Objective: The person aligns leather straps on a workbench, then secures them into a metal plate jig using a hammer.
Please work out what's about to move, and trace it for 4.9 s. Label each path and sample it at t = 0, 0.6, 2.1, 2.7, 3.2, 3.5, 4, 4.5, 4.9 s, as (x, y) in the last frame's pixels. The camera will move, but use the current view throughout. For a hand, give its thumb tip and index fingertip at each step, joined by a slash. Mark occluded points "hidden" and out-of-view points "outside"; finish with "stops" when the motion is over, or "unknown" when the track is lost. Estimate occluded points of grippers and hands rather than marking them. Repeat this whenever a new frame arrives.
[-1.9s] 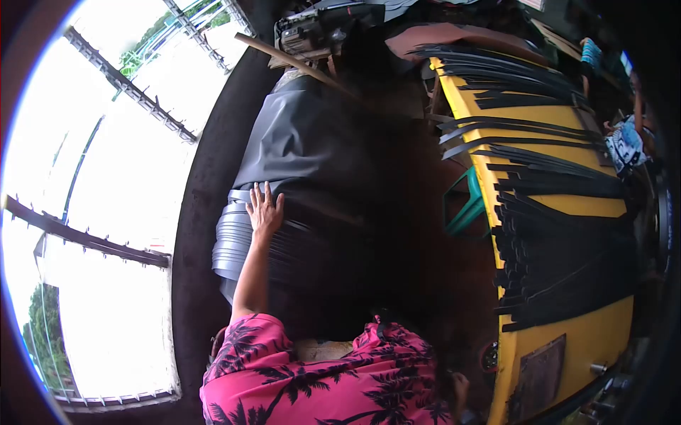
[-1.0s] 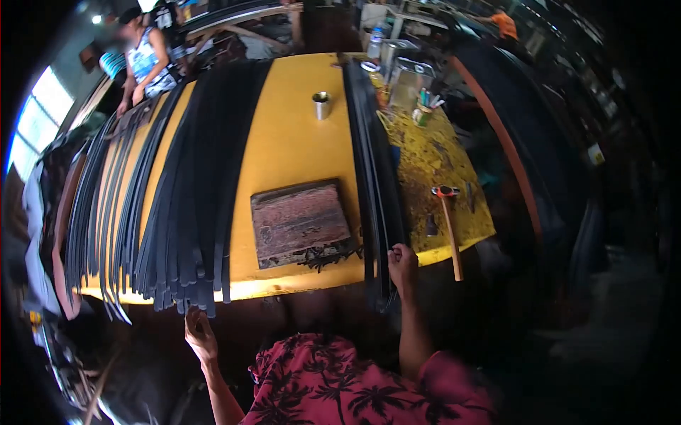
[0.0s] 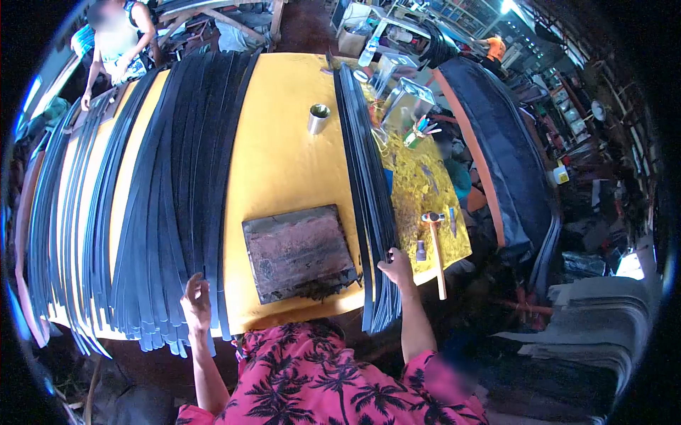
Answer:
bunch of black leather straps: (369, 183) (366, 181) (346, 163) (285, 167) (279, 166) (278, 171) (277, 145) (276, 133) (280, 155)
left hand: (203, 284)/(200, 275) (234, 285)/(231, 277) (411, 99)/(416, 113) (275, 222)/(264, 211) (284, 217)/(295, 223) (289, 225)/(298, 231) (289, 213)/(299, 218) (287, 206)/(301, 209) (292, 228)/(297, 230)
right hand: (379, 263)/(392, 251) (385, 261)/(395, 250) (343, 377)/(349, 361) (292, 269)/(292, 265) (286, 204)/(291, 205) (321, 278)/(324, 268) (306, 249)/(305, 245) (298, 223)/(295, 225) (287, 213)/(289, 211)

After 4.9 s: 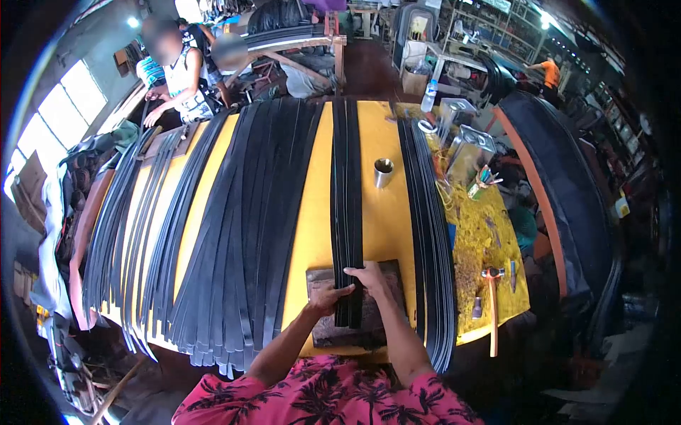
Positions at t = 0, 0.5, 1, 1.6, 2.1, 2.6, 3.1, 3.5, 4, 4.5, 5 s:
left hand: (351, 283)/(356, 284) (345, 268)/(347, 270) (347, 263)/(342, 263) (342, 273)/(319, 263) (365, 312)/(361, 279) (366, 312)/(366, 282) (375, 311)/(377, 285) (350, 313)/(343, 277) (346, 313)/(348, 283) (343, 311)/(343, 283) (315, 313)/(301, 290)
right hand: (348, 268)/(350, 265) (354, 257)/(356, 252) (356, 252)/(360, 247) (367, 261)/(370, 257) (377, 266)/(386, 259) (376, 261)/(387, 246) (378, 258)/(386, 246) (377, 266)/(384, 253) (352, 285)/(357, 275) (420, 295)/(427, 292) (467, 320)/(474, 319)

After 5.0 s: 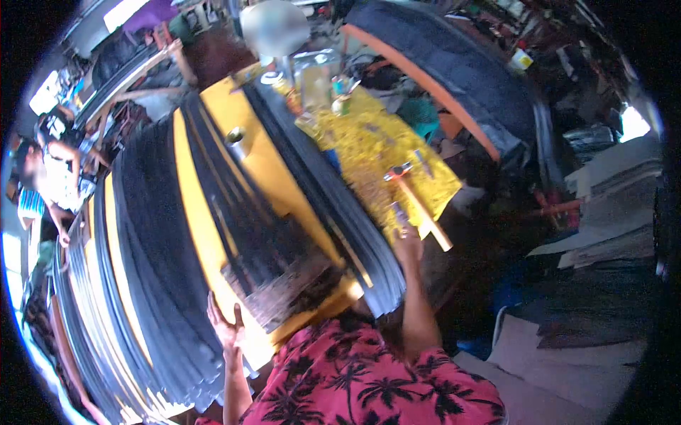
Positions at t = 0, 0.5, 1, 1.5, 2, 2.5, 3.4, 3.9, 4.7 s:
orange ball-peen hammer with wooden handle: (415, 200) (415, 200) (415, 200) (410, 191) (421, 214) (327, 304) (308, 309) (305, 310) (256, 308)
small metal strap-end punch: (400, 215) (402, 208) (358, 245) (289, 312) (256, 330) (225, 286) (239, 283) (240, 283) (243, 291)
left hand: (238, 306)/(214, 292) (346, 262)/(342, 257) (360, 251)/(364, 252) (282, 313)/(282, 306) (248, 335)/(249, 324) (233, 292)/(234, 286) (246, 288)/(245, 285) (246, 290)/(245, 282) (247, 299)/(244, 288)
right hand: (394, 230)/(402, 225) (398, 209)/(403, 201) (373, 252)/(369, 224) (408, 199)/(417, 190) (411, 207)/(414, 214) (314, 306)/(324, 302) (292, 310)/(310, 310) (291, 311)/(308, 310) (250, 320)/(261, 309)

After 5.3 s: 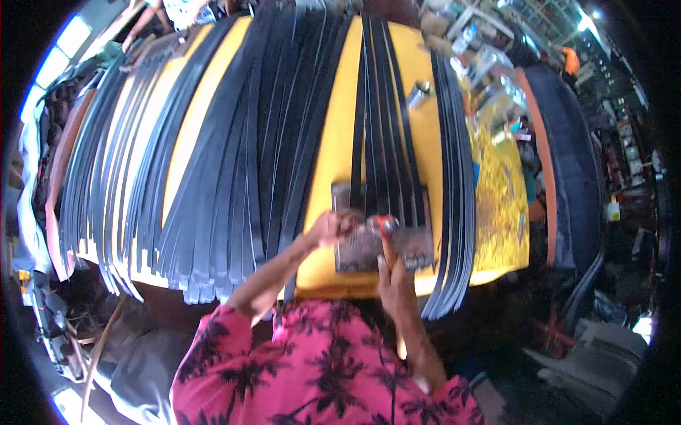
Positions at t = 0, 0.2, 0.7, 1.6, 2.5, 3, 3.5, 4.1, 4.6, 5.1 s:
orange ball-peen hammer with wooden handle: (390, 258) (412, 269) (409, 275) (410, 274) (422, 272) (419, 273) (416, 272) (418, 274) (420, 271) (550, 270)
small metal strap-end punch: (352, 221) (364, 270) (374, 208) (372, 211) (383, 251) (395, 265) (386, 211) (385, 213) (385, 214) (386, 222)
left hand: (358, 234)/(358, 227) (373, 272)/(376, 260) (380, 218)/(376, 214) (375, 221)/(377, 213) (395, 257)/(396, 249) (399, 266)/(401, 257) (392, 222)/(387, 216) (391, 223)/(388, 217) (391, 223)/(387, 217) (392, 230)/(390, 222)
right hand: (382, 259)/(391, 261) (402, 265)/(410, 266) (403, 273)/(409, 278) (404, 271)/(409, 276) (409, 268)/(419, 265) (399, 282)/(415, 264) (400, 280)/(415, 272) (403, 276)/(417, 271) (407, 275)/(418, 271) (512, 274)/(507, 249)

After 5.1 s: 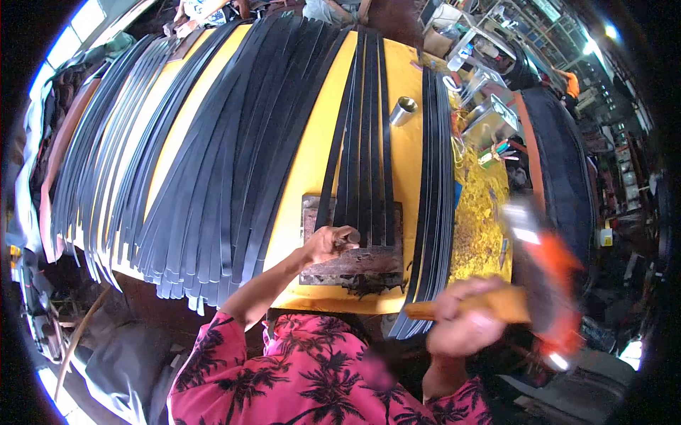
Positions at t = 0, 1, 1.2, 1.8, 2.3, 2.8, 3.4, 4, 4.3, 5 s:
orange ball-peen hammer with wooden handle: (505, 304) (396, 296) (397, 296) (397, 294) (397, 292) (432, 281) (410, 291) (405, 293) (406, 293) (520, 305)
small metal strap-end punch: (350, 238) (367, 228) (367, 230) (367, 232) (365, 237) (362, 244) (377, 261) (380, 229) (379, 229) (378, 241)
left hand: (355, 247)/(355, 238) (373, 237)/(369, 233) (372, 240)/(369, 235) (373, 243)/(369, 237) (367, 247)/(368, 239) (362, 251)/(367, 239) (383, 269)/(382, 261) (385, 239)/(382, 234) (384, 241)/(381, 233) (382, 249)/(379, 237)
right hand: (455, 305)/(457, 275) (375, 299)/(397, 292) (376, 298)/(395, 291) (379, 296)/(396, 295) (383, 292)/(395, 292) (406, 293)/(418, 280) (389, 296)/(402, 287) (390, 293)/(401, 295) (391, 293)/(402, 295) (480, 291)/(465, 285)

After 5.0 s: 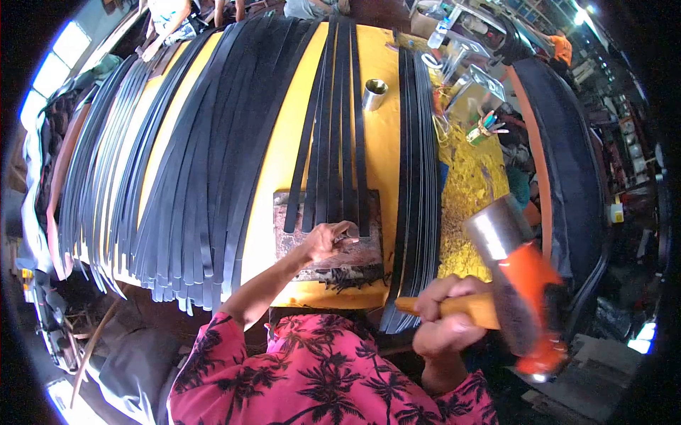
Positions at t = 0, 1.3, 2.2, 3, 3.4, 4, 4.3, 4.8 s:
orange ball-peen hammer with wooden handle: (490, 308) (392, 285) (388, 267) (479, 257) (476, 263) stops
small metal strap-end punch: (349, 233) (365, 220) (364, 235) (462, 257) (462, 253) (455, 259) stops
left hand: (353, 241)/(351, 229) (371, 229)/(367, 225) (365, 244)/(369, 228) (469, 261)/(461, 257) (451, 238)/(448, 230) (304, 189)/(292, 184) (312, 178)/(300, 176) (325, 184)/(315, 172)
right hand: (438, 289)/(427, 280) (377, 285)/(392, 285) (386, 267)/(394, 264) (479, 253)/(487, 252) (459, 247)/(460, 246) (345, 189)/(355, 187) (334, 187)/(345, 186) (331, 184)/(344, 183)

